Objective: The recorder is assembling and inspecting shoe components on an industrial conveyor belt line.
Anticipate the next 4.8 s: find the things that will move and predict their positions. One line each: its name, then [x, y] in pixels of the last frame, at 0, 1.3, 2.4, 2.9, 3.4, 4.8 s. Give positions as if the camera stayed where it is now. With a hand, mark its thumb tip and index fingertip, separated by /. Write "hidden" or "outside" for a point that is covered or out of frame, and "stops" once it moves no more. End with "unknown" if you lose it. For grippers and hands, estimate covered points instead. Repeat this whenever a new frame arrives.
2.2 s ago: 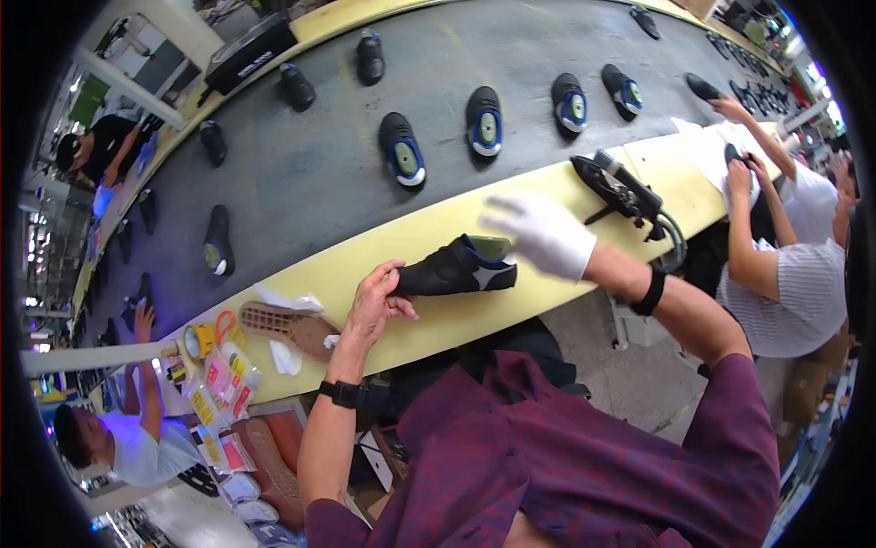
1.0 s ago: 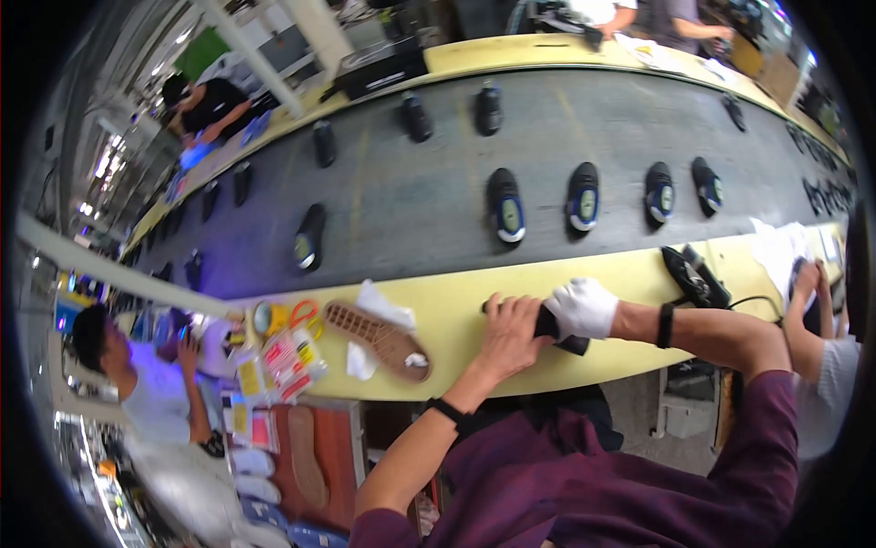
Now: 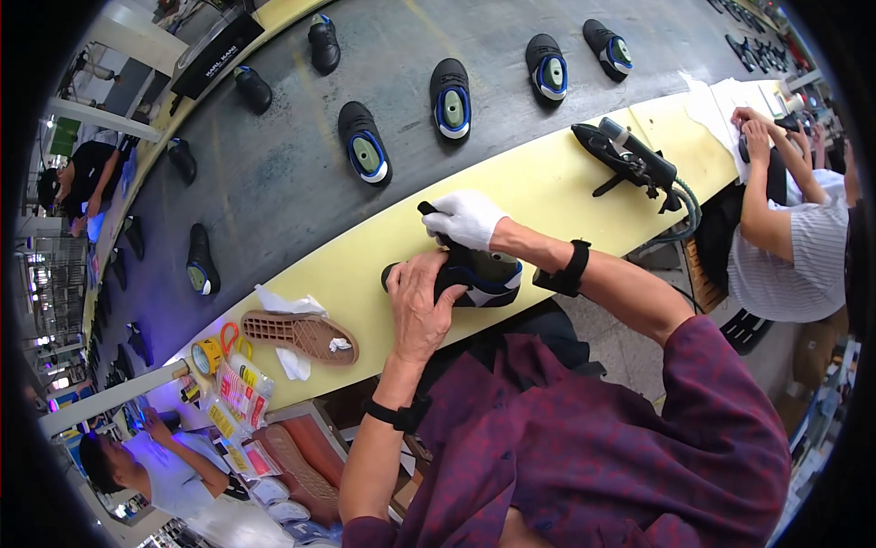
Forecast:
black strap sneaker with blue collar: [457, 277] [464, 272] [436, 292] [430, 302] [332, 244] [245, 226]
black strap sneaker with blue collar: [363, 142] [363, 142] [363, 142] [363, 142] [363, 142] [449, 251]
left hand: [460, 286]/[443, 255] [454, 265]/[447, 243] [435, 320]/[415, 302] [425, 323]/[411, 302] [329, 256]/[336, 242] [400, 235]/[401, 222]
right hand: [419, 218]/[431, 230] [475, 268]/[466, 258] [444, 315]/[458, 284] [440, 315]/[437, 281] [412, 286]/[407, 236] [490, 274]/[468, 254]

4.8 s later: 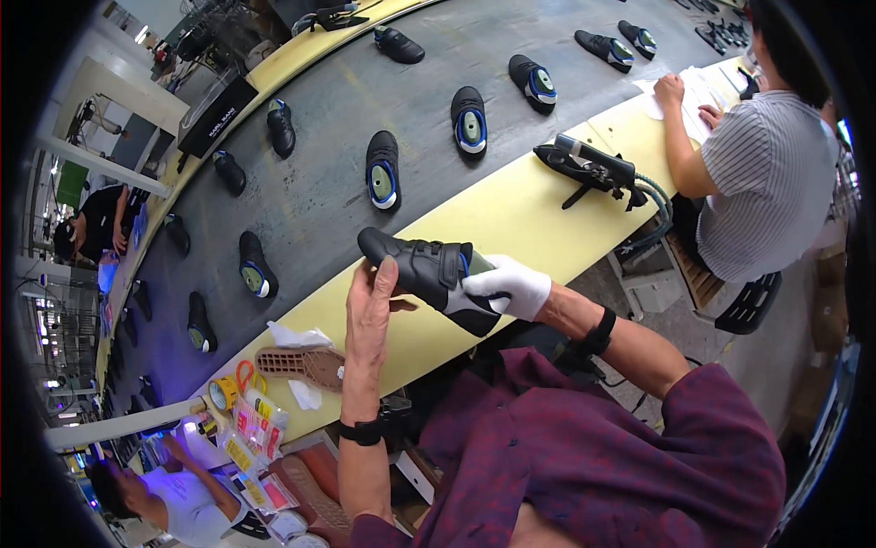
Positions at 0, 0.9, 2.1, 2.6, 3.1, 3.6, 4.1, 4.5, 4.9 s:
black strap sneaker with blue collar: [428, 275] [463, 294] [457, 288] [456, 283] [461, 297] [448, 281] [451, 268] [413, 301] [413, 280]
small black steam iron with hoses: [589, 167] [593, 166] [487, 245] [490, 245] [495, 242] [539, 233] [464, 247] [443, 284] [461, 275]
left hand: [380, 260]/[385, 254] [424, 322]/[410, 294] [462, 320]/[437, 289] [457, 323]/[436, 295] [467, 326]/[446, 296] [433, 306]/[433, 297] [397, 281]/[399, 284] [392, 308]/[385, 297] [376, 291]/[380, 294]
right hand: [462, 287]/[445, 275] [543, 175]/[547, 143] [455, 272]/[474, 259] [454, 266]/[469, 254] [461, 277]/[479, 267] [483, 247]/[496, 230] [461, 255]/[483, 245] [407, 302]/[419, 285] [407, 280]/[415, 268]

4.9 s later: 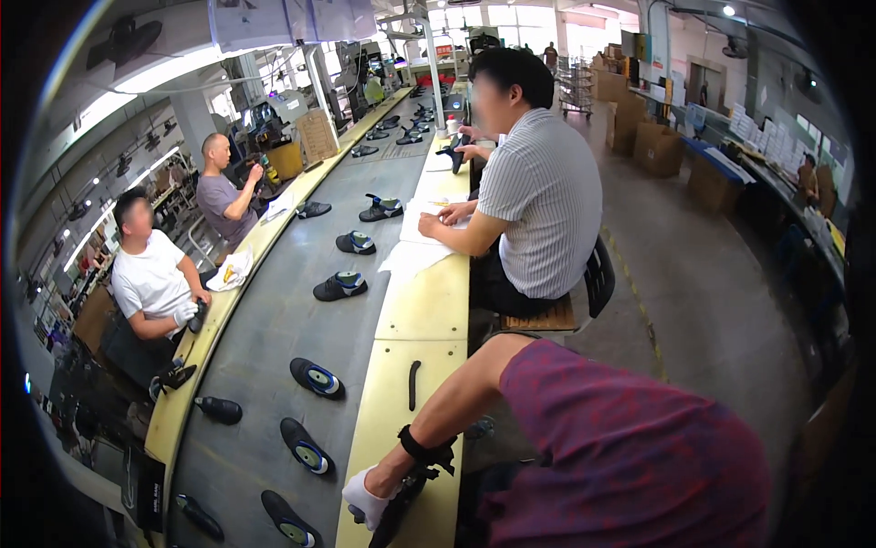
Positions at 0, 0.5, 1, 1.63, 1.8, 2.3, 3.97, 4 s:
black strap sneaker with blue collar: [387, 525] [385, 520] [383, 514] [399, 535] [392, 543] [391, 533] [389, 496] [389, 494]
small black steam iron with hoses: [383, 499] [395, 500] [395, 426] [398, 381] stops
left hand: outside outside [376, 535]/[357, 538] [435, 542]/[395, 531] [430, 540]/[392, 529] [401, 523]/[380, 512] [415, 515]/[387, 514] [414, 509]/[386, 507]
right hand: [374, 528]/[372, 517] [370, 530]/[366, 520] [381, 454]/[392, 436] [362, 431]/[350, 420] [416, 527]/[390, 521] [417, 519]/[389, 516] [363, 507]/[360, 500] [368, 501]/[369, 493]

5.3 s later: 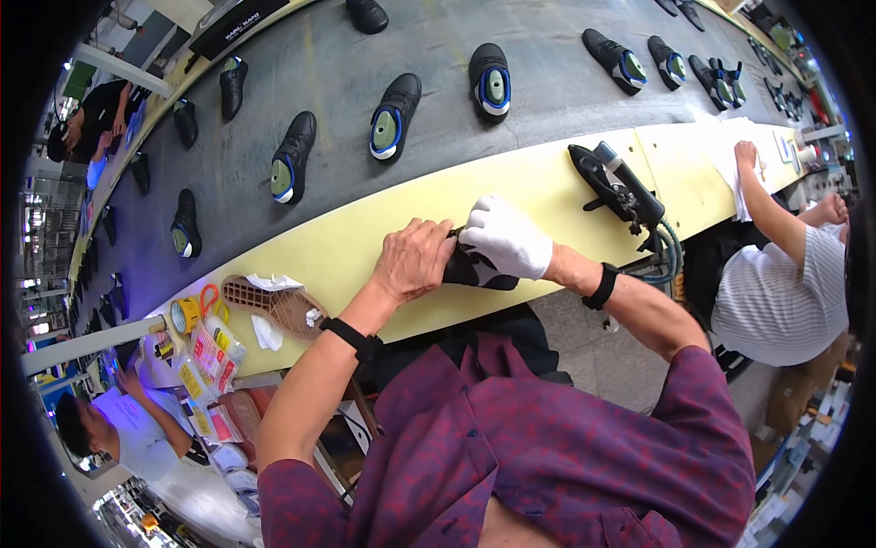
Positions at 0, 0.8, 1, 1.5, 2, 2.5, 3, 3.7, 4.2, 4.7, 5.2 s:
black strap sneaker with blue collar: [465, 263] [435, 288] [377, 289] [219, 196] [197, 219] stops
black strap sneaker with blue collar: [292, 158] [292, 158] [292, 158] [292, 158] [282, 166] [445, 95] [410, 174] [437, 258] [465, 248] [472, 246] [476, 243]
black strap sneaker with blue collar: [394, 116] [394, 116] [394, 116] [394, 116] [394, 116] [478, 84] [465, 78] stops
black strap sneaker with blue collar: [489, 81] [489, 81] [489, 81] [489, 81] [489, 81] [515, 60] [499, 64] stops
small black steam iron with hoses: [616, 185] [616, 185] [616, 185] [616, 185] [616, 185] [616, 185] [616, 185] [612, 184] [567, 197] [500, 234] [523, 228]
left hand: [445, 242]/[446, 224] [438, 284]/[415, 251] [414, 298]/[407, 283] [230, 203]/[227, 207] [285, 177]/[278, 171] [469, 107]/[439, 114] [399, 225]/[410, 201] [420, 286]/[411, 281] [460, 287]/[438, 285] [472, 302]/[449, 284] [479, 294]/[446, 286]
right hand: [474, 249]/[471, 240] [475, 305]/[476, 261] [420, 316]/[427, 271] [479, 258]/[481, 230] [500, 265]/[505, 235] [492, 267]/[495, 242] [500, 256]/[501, 238] [586, 170]/[609, 139] [530, 205]/[549, 193] [459, 257]/[487, 241] [482, 245]/[516, 232]

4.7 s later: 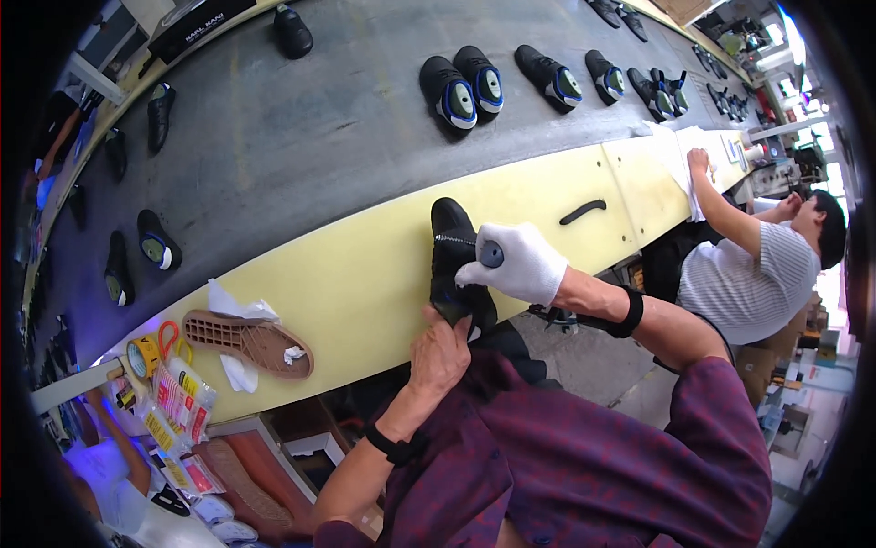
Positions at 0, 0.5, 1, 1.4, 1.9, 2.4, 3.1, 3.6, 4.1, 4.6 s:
black strap sneaker with blue collar: [456, 266] [462, 265] [459, 264] [461, 264] [459, 260] [459, 295] [464, 255] [444, 261] [452, 259] [480, 250]
small black steam iron with hoses: [493, 253] [516, 246] [497, 257] [526, 248] [504, 249] [581, 249] [553, 253] [479, 249] [505, 247] [610, 186]
left hand: [462, 322]/[436, 306] [471, 313]/[434, 308] [467, 317]/[430, 311] [466, 314]/[427, 311] [474, 308]/[444, 304] [435, 332]/[422, 271] [429, 289]/[399, 259] [424, 288]/[402, 269] [426, 289]/[399, 258] [467, 258]/[430, 242]
right hand: [459, 279]/[484, 261] [483, 265]/[512, 251] [468, 283]/[496, 265] [496, 267]/[520, 251] [477, 266]/[500, 250] [568, 272]/[580, 249] [532, 283]/[546, 255] [456, 275]/[478, 260] [474, 268]/[496, 251] [581, 169]/[591, 160]

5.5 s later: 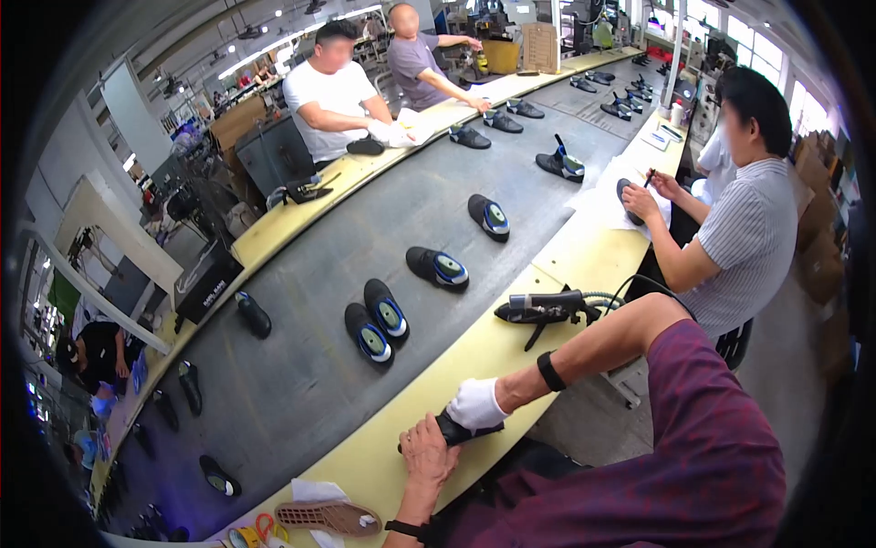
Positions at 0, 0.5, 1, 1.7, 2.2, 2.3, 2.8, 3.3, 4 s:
left hand: [455, 448]/[427, 415] [458, 448]/[433, 421] [462, 446]/[436, 418] [457, 446]/[433, 421] [461, 449]/[437, 410] [463, 447]/[439, 408] [455, 430]/[433, 417] [454, 430]/[442, 423] [457, 431]/[444, 424]
right hand: [468, 427]/[464, 418] [449, 414]/[446, 410] [414, 396]/[424, 398] [434, 416]/[437, 410] [469, 422]/[456, 420] [472, 423]/[459, 420] [471, 428]/[458, 420] [471, 426]/[459, 418] [467, 433]/[464, 399]

